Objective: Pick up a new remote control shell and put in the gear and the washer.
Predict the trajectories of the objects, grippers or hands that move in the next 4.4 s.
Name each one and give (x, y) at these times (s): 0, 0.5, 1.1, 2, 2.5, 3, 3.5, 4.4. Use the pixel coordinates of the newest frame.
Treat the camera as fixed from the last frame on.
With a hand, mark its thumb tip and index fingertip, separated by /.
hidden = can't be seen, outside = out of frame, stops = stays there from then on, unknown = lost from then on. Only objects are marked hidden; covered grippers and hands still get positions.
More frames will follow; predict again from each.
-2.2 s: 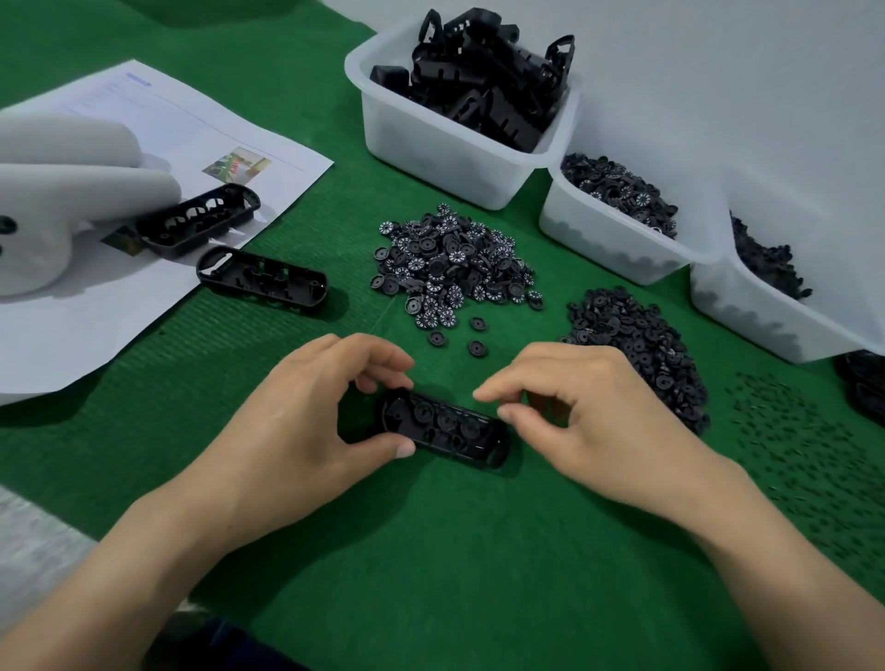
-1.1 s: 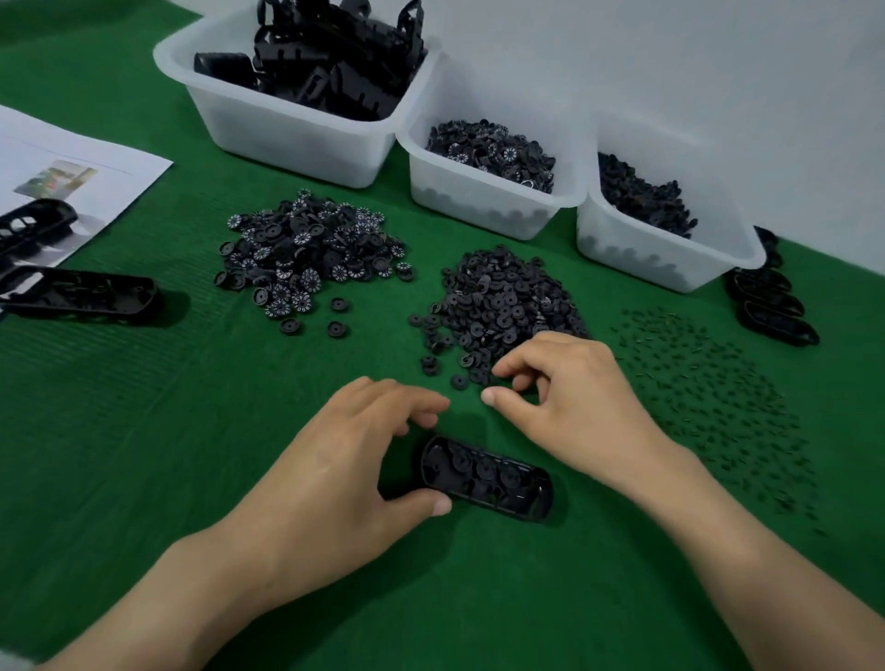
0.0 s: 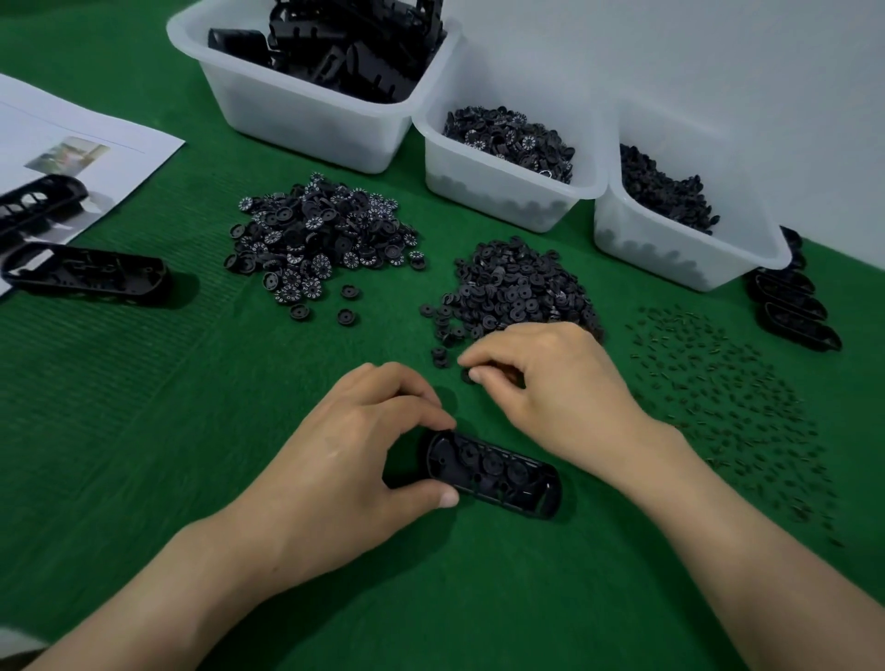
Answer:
black plastic remote shell: (491, 473) (488, 472) (486, 470) (485, 470) (488, 469) (488, 469) (488, 468) (535, 496)
small black washer: (469, 455) (467, 454) hidden hidden (466, 451) (466, 451) (483, 460) (513, 476)
small black washer: (469, 374) (481, 398) (499, 457) (489, 455) (490, 459) (490, 461) (507, 470) (539, 487)
small black washer: hidden hidden hidden hidden hidden (517, 396) (514, 459) (563, 496)
left hand: (472, 507)/(467, 430) (468, 503)/(463, 430) (469, 501)/(460, 431) (466, 498)/(459, 431) (471, 501)/(464, 428) (466, 498)/(460, 430) (468, 497)/(460, 430) (515, 527)/(508, 451)
right hand: (465, 366)/(446, 355) (481, 404)/(469, 392) (503, 459)/(492, 446) (490, 456)/(490, 460) (517, 395)/(510, 388) (507, 402)/(513, 404) (515, 468)/(506, 451) (674, 413)/(657, 404)

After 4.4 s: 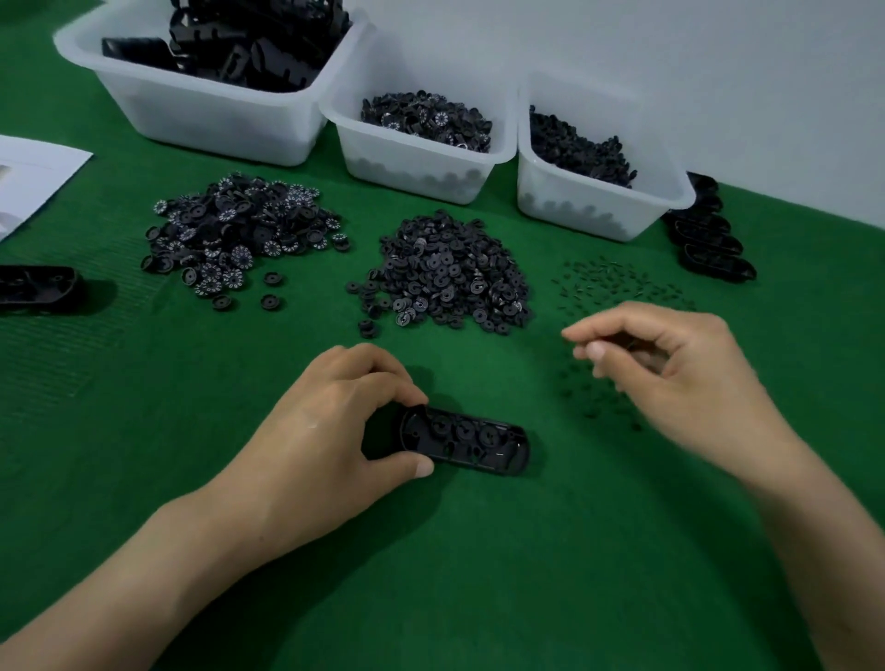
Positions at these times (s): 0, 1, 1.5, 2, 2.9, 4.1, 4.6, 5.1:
black plastic remote shell: (463, 440) (790, 490) (796, 489) (792, 488) (791, 493) (789, 494) (791, 496) (779, 496)
small black washer: (441, 425) (673, 486) hidden hidden (668, 482) stops
small black washer: (465, 430) (697, 491) hidden hidden (692, 486) hidden (694, 488) (687, 488)
small black washer: (488, 436) (721, 495) hidden hidden (718, 491) hidden (719, 494) (712, 493)
left hand: (443, 469)/(437, 404) (702, 538)/(643, 470) (703, 531)/(646, 474) (702, 527)/(646, 474) (701, 525)/(638, 468) (700, 523)/(641, 470) (701, 525)/(639, 471) (689, 530)/(635, 471)
right hand: (583, 345)/(562, 337) (670, 405)/(662, 406) (667, 480)/(655, 475) (669, 483)/(667, 488) (655, 395)/(645, 401) (690, 486)/(690, 488) (655, 412)/(640, 404) (709, 447)/(713, 455)

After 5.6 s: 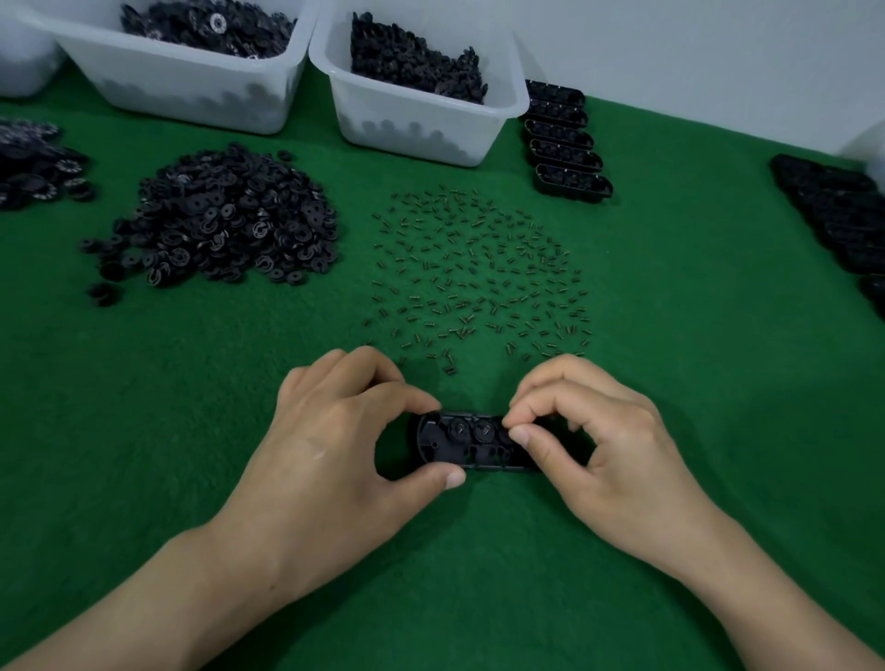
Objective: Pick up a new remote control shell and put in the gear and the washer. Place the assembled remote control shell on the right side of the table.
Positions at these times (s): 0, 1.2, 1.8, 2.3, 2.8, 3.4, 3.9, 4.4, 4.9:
black plastic remote shell: (484, 441) (540, 450) (688, 160) (649, 97) (640, 98) outside hidden hidden hidden
left hand: (475, 475)/(443, 418) (456, 455)/(453, 376) (602, 175)/(606, 160) outside/(603, 78) outside/(612, 73) (175, 214)/(232, 217) outside outside outside
right hand: (511, 425)/(508, 429) (523, 454)/(528, 450) (672, 204)/(670, 204) (644, 121)/(641, 126) (649, 119)/(650, 112) (253, 261)/(250, 252) outside outside outside

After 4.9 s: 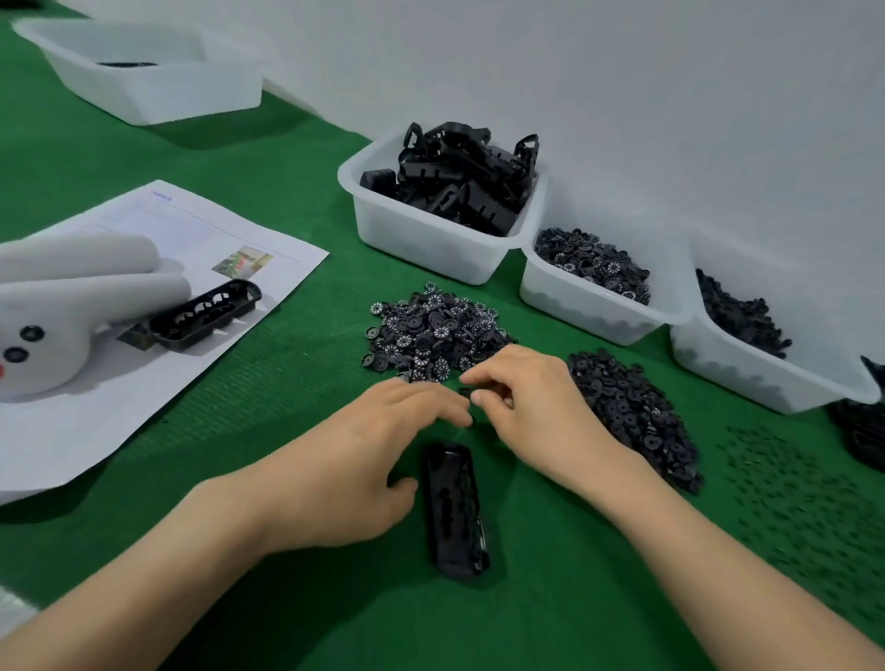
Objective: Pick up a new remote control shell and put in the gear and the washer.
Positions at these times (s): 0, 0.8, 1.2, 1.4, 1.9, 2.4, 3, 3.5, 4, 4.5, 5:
black plastic remote shell: (455, 509) (462, 528) (454, 521) (452, 519) (451, 519) (450, 515) (450, 518) (449, 517) (443, 503) (442, 503) (450, 507)
small black gear wheel: (467, 392) (430, 492) (433, 503) (430, 500) hidden hidden hidden (430, 498) (424, 487) stops
small black gear wheel: (465, 417) (465, 417) (465, 417) (466, 419) (451, 506) (449, 505) (450, 508) (452, 508) (445, 495) (445, 496) (453, 498)
small black gear wheel: (426, 410) (426, 410) (426, 410) (426, 410) (426, 410) (426, 410) (426, 410) (426, 410) (464, 444) (468, 500) (474, 506)
left hand: (422, 479)/(484, 418) (441, 546)/(445, 480) (429, 551)/(424, 488) (437, 564)/(433, 471) (436, 548)/(439, 485) (437, 550)/(437, 485) (438, 552)/(437, 486) (434, 546)/(434, 483) (432, 535)/(426, 473) (432, 536)/(429, 476) (437, 537)/(437, 473)
right hand: (471, 391)/(458, 378) (449, 512)/(432, 497) (458, 431)/(448, 410) (456, 423)/(456, 416) (453, 513)/(438, 503) (450, 513)/(435, 497) (450, 520)/(433, 504) (443, 437)/(445, 423) (461, 456)/(459, 449) (473, 508)/(460, 497) (581, 432)/(566, 429)

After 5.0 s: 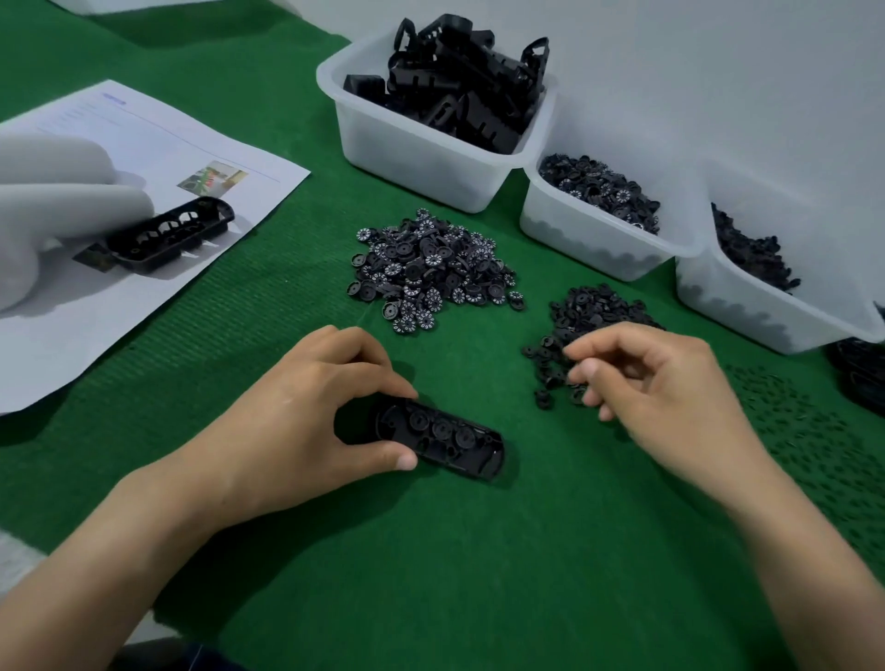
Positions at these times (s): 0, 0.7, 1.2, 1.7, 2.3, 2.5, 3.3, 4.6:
black plastic remote shell: (440, 437) (575, 489) (575, 488) (570, 486) (577, 490) stops
small black gear wheel: (419, 419) (552, 471) (552, 471) hidden hidden hidden hidden hidden
small black gear wheel: (442, 429) (575, 479) (575, 479) (576, 480) (578, 481) (576, 481) hidden hidden
small black gear wheel: (465, 437) (604, 488) (603, 487) (604, 488) (605, 490) (603, 489) hidden hidden
small black washer: hidden (579, 398) (575, 419) (549, 468) (554, 472) stops
small black washer: hidden hidden (578, 376) (578, 376) (573, 376) (575, 410) (577, 481) (584, 481)
left hand: (425, 465)/(427, 404) (582, 527)/(553, 447) (567, 528)/(550, 451) (566, 524)/(544, 456) (572, 523)/(547, 455) stops
right hand: (579, 365)/(563, 361) (571, 404)/(561, 383) (568, 430)/(560, 411) (552, 474)/(543, 463) (567, 377)/(559, 366) (569, 413)/(568, 413) (571, 492)/(567, 483) (577, 438)/(579, 434)

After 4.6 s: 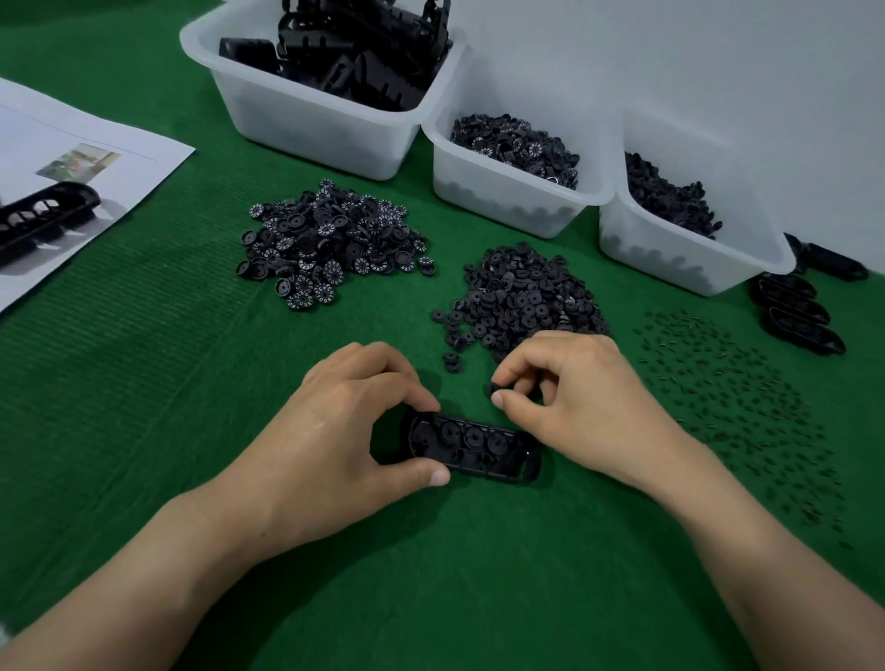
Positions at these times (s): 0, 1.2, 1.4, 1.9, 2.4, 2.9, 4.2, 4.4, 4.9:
black plastic remote shell: (473, 447) (478, 452) (508, 477) (756, 591) (771, 594) (765, 593) stops
small black washer: (451, 433) (456, 437) (486, 460) (731, 564) (742, 572) (737, 570) stops
small black washer: (474, 437) (481, 445) (514, 471) (768, 583) stops
small black washer: (494, 392) (500, 447) (535, 476) (787, 595) stops
left hand: (462, 478)/(451, 414) (465, 483)/(450, 419) (497, 507)/(483, 437) (765, 629)/(726, 535) (786, 647)/(716, 556) (778, 639)/(708, 551) (773, 631)/(704, 549) stops
right hand: (489, 397)/(489, 393) (524, 431)/(496, 437) (642, 395)/(625, 394) (786, 512)/(786, 509) (728, 529)/(728, 532) (735, 525)/(738, 535) (704, 501)/(694, 495) (723, 510)/(712, 506) (724, 513)/(709, 500)

